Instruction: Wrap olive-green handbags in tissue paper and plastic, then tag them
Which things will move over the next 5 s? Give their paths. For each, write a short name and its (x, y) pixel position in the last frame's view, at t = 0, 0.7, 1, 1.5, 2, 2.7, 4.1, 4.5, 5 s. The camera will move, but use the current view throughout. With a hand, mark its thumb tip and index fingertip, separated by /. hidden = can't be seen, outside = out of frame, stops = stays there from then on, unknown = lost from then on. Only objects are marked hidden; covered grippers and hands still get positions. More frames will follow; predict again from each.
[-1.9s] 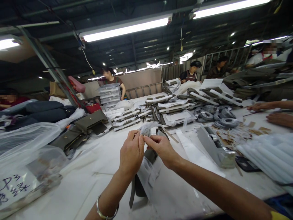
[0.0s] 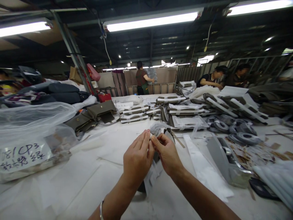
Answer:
coiled plastic-wrapped strap: (155, 132) (149, 135) (149, 135) (149, 135) (149, 136) (152, 138) (155, 138) (146, 144) (145, 143)
small brown paper strip: (151, 136) (150, 138) (151, 138) (150, 138) (151, 139) (154, 141) (158, 143) (154, 133) hidden
piece of clear tape: hidden hidden hidden (245, 168) (242, 182) (155, 142) hidden hidden hidden
left hand: (150, 144)/(151, 131) (152, 139)/(145, 130) (152, 139)/(145, 130) (152, 140)/(146, 131) (152, 139)/(146, 131) (155, 147)/(151, 138) (157, 148)/(150, 135) (143, 156)/(140, 145) unknown
right hand: (152, 137)/(154, 143) (176, 141)/(171, 137) (232, 156)/(235, 160) (251, 166)/(247, 167) (241, 177)/(243, 183) (158, 144)/(160, 149) (164, 131)/(158, 127) (183, 151)/(179, 150) (233, 145)/(235, 144)

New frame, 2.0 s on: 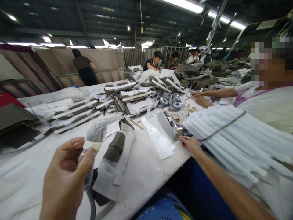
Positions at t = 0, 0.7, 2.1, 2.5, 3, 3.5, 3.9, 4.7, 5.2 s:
wrapped olive-green handbag: (113, 162) (113, 162) (113, 162) (113, 162) (113, 162) (119, 151) (85, 180) stops
coiled plastic-wrapped strap: (93, 141) (101, 139) (104, 139) (96, 150) (91, 151) (86, 152) (80, 153) stops
small brown paper strip: (92, 145) (95, 147) (102, 147) (100, 133) hidden hidden hidden hidden hidden
piece of clear tape: (178, 137) (96, 148) hidden hidden hidden hidden hidden hidden hidden
brown and white hang tags on a string: hidden hidden hidden hidden (173, 114) (172, 106) (149, 122) (141, 134) (126, 151)
left hand: (93, 146)/(81, 138) (100, 153)/(91, 145) (103, 154)/(89, 141) (88, 172)/(82, 158) unknown
right hand: (177, 134)/(179, 137) (100, 150)/(107, 153) (103, 131)/(100, 125) (138, 137)/(136, 136) (172, 113)/(173, 112) (176, 94)/(172, 95) (153, 102)/(149, 105) (156, 118)/(154, 122) (147, 140)/(143, 134)

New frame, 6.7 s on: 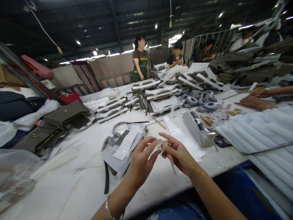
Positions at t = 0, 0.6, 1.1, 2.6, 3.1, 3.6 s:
brown and white hang tags on a string: (168, 153) (167, 164) (155, 143) (153, 142) (152, 147) (151, 153)
left hand: (158, 151)/(160, 141) (150, 143)/(154, 142) (150, 140)/(154, 140) (151, 134)/(153, 137) unknown
right hand: (164, 146)/(159, 134) (163, 143)/(155, 139) (161, 139)/(157, 130) (160, 145)/(156, 132) unknown

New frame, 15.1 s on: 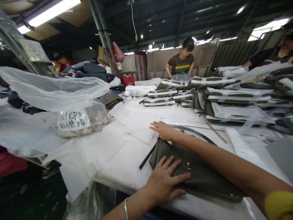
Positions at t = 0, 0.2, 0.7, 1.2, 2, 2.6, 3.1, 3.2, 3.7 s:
olive-green handbag with gold clasp: (190, 168) (187, 164) (189, 163) (186, 160) (181, 154) (186, 158) stops
white tissue paper sheet: (140, 124) (136, 120) (143, 117) (189, 163) (185, 158) (191, 161) (192, 160) (191, 160) (192, 158)
left hand: (186, 195)/(191, 174) (186, 194)/(190, 174) (185, 192)/(189, 173) (187, 187)/(190, 169) (182, 189)/(181, 179) (187, 167)/(187, 150) (182, 171)/(184, 158) stops
right hand: (162, 133)/(150, 128) (156, 130)/(147, 128) (167, 115)/(157, 113) (194, 181)/(187, 171) (176, 159)/(173, 147) (180, 164)/(175, 150) (194, 172)/(189, 163) (194, 172)/(189, 165) (195, 172)/(191, 169)

